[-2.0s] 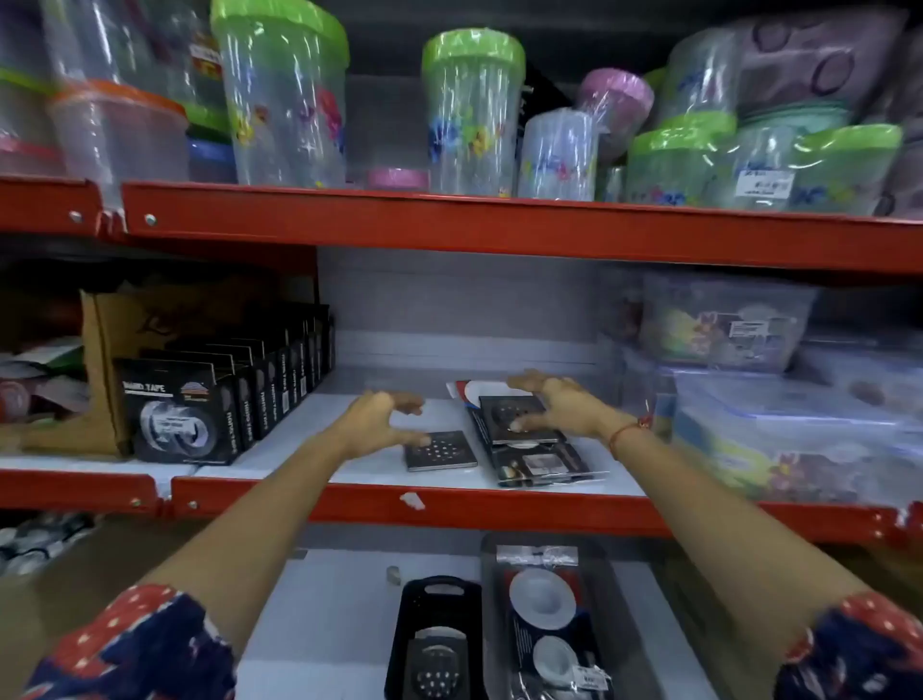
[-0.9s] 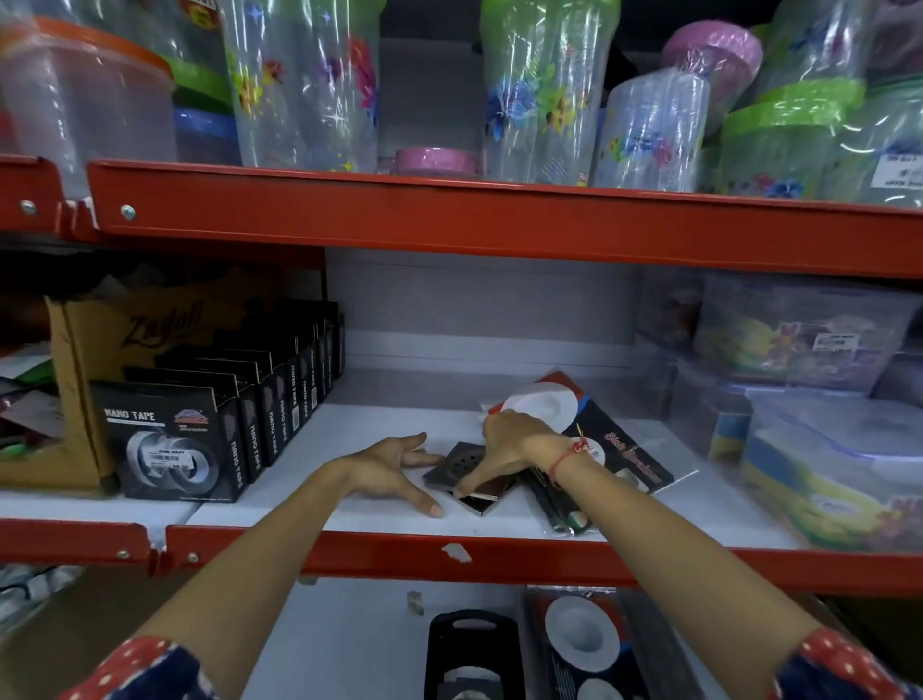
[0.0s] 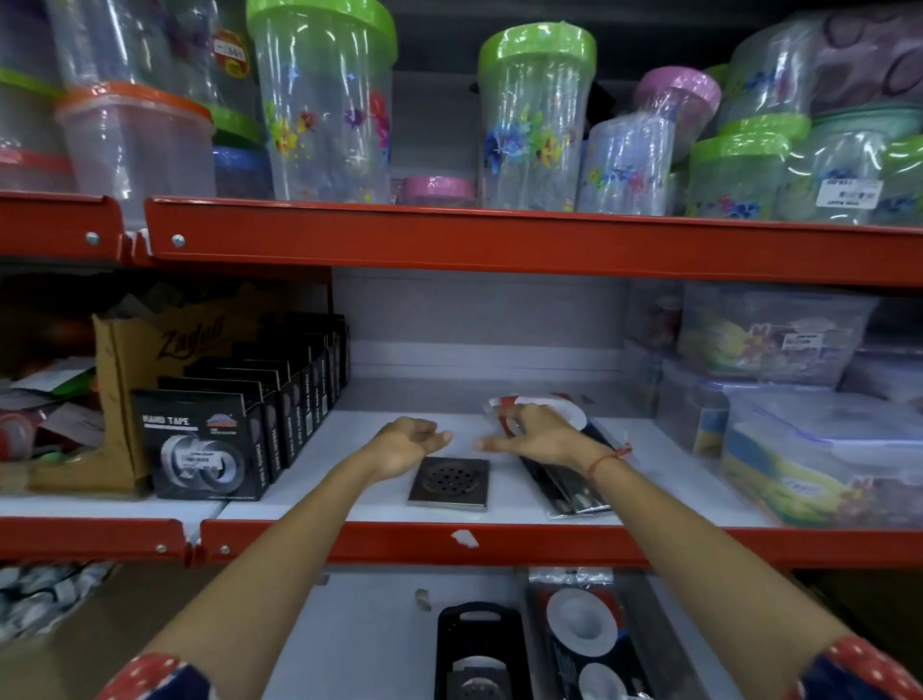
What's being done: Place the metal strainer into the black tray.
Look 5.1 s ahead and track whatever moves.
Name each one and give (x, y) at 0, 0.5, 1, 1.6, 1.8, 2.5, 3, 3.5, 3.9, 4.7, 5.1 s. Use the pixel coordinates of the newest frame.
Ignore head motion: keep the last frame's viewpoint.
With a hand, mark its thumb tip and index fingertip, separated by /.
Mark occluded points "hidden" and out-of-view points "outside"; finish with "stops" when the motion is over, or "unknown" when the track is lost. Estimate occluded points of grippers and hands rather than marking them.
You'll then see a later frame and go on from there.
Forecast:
square metal drain strainer: (450, 481) (450, 481) (450, 481) (450, 480) (455, 466) (492, 662) (471, 684) (483, 686) (483, 686) (483, 686) (485, 649)
square metal drain strainer: (461, 481) (461, 481) (461, 481) (461, 481) (461, 481) (461, 481) (461, 481) (461, 481) (454, 482) (484, 574) hidden
packaged white sink strainer set: (562, 452) (575, 448) (599, 450) stops
left hand: (454, 436)/(437, 425) (548, 451)/(548, 447) (530, 433)/(518, 408) (414, 508)/(400, 462) (409, 515)/(392, 476) (406, 516)/(388, 476) (398, 513)/(393, 467) (393, 512)/(389, 469) (392, 508)/(389, 470) (393, 512)/(390, 474) (391, 505)/(389, 463)
right hand: (475, 448)/(495, 412) (594, 442)/(597, 433) (585, 418)/(587, 404) (448, 514)/(454, 462) (453, 505)/(462, 439) outside/(492, 632) outside/(471, 658) (466, 660)/(452, 624) (458, 499)/(451, 461) (509, 644)/(482, 552) (486, 699)/(484, 618)

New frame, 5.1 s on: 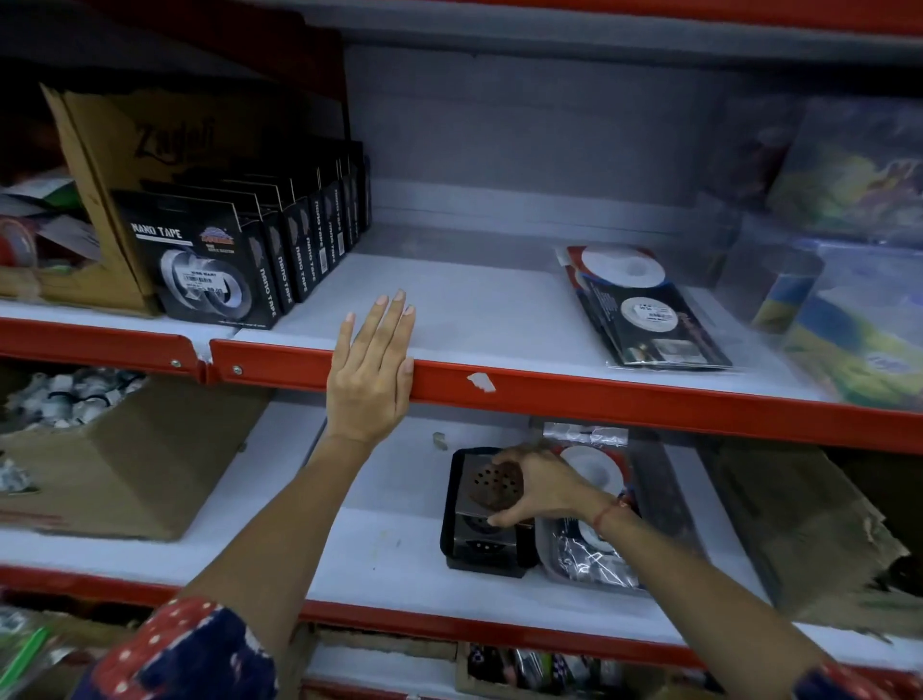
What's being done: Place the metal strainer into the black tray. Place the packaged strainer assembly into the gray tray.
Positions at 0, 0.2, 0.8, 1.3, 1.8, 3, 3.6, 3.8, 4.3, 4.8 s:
square metal drain strainer: (492, 485) (479, 496) stops
packaged white sink strainer set: (643, 306) (643, 306) (643, 306) (643, 306) (645, 309) (730, 649) (634, 554) (631, 551) stops
right hand: (488, 524)/(494, 460) (481, 530)/(485, 477) (483, 514)/(482, 485) (592, 360)/(584, 349) (696, 300)/(709, 303) (785, 630)/(781, 595) (685, 553)/(680, 553) (690, 554)/(669, 547) (725, 336)/(711, 329) (683, 324)/(684, 317)

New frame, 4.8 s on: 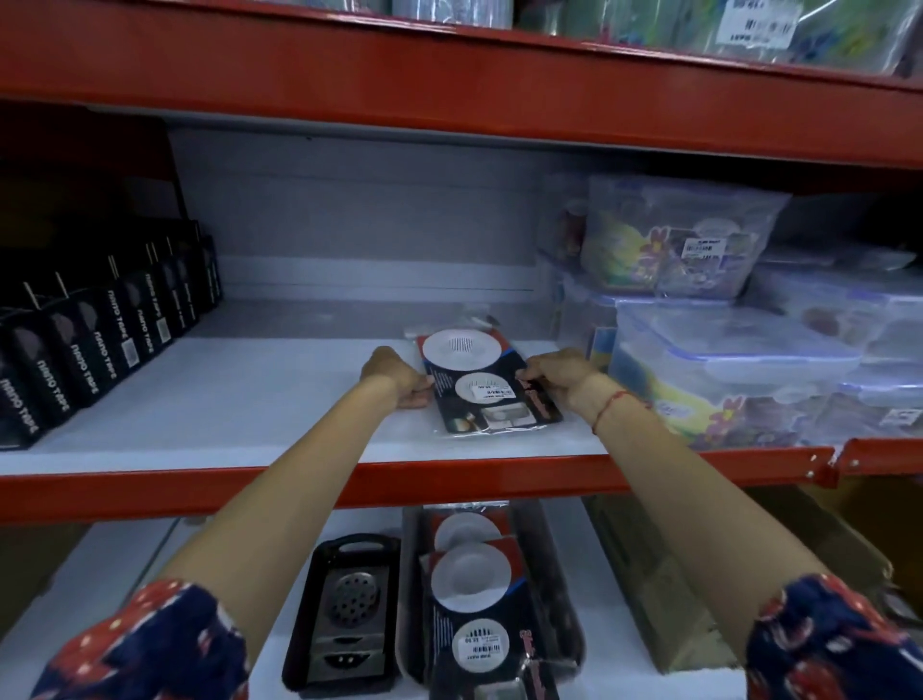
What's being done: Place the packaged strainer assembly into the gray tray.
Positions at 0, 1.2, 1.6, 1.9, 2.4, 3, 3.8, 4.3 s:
square metal drain strainer: (353, 598) (353, 598) (353, 598) (365, 599) (353, 601) (348, 626) (345, 633) (345, 633)
packaged white sink strainer set: (482, 382) outside (512, 632) (504, 621) (504, 617) (504, 617) (484, 567) (482, 573)
left hand: (433, 383)/(421, 379) outside (438, 659)/(443, 635) (367, 595)/(376, 589) outside/(297, 682) outside/(360, 683) (404, 630)/(453, 584) (420, 625)/(434, 580)
right hand: (517, 383)/(523, 374) outside (566, 650)/(564, 625) (489, 548)/(496, 548) (388, 620)/(388, 642) (378, 656)/(376, 631) (500, 636)/(475, 587) (469, 629)/(459, 596)

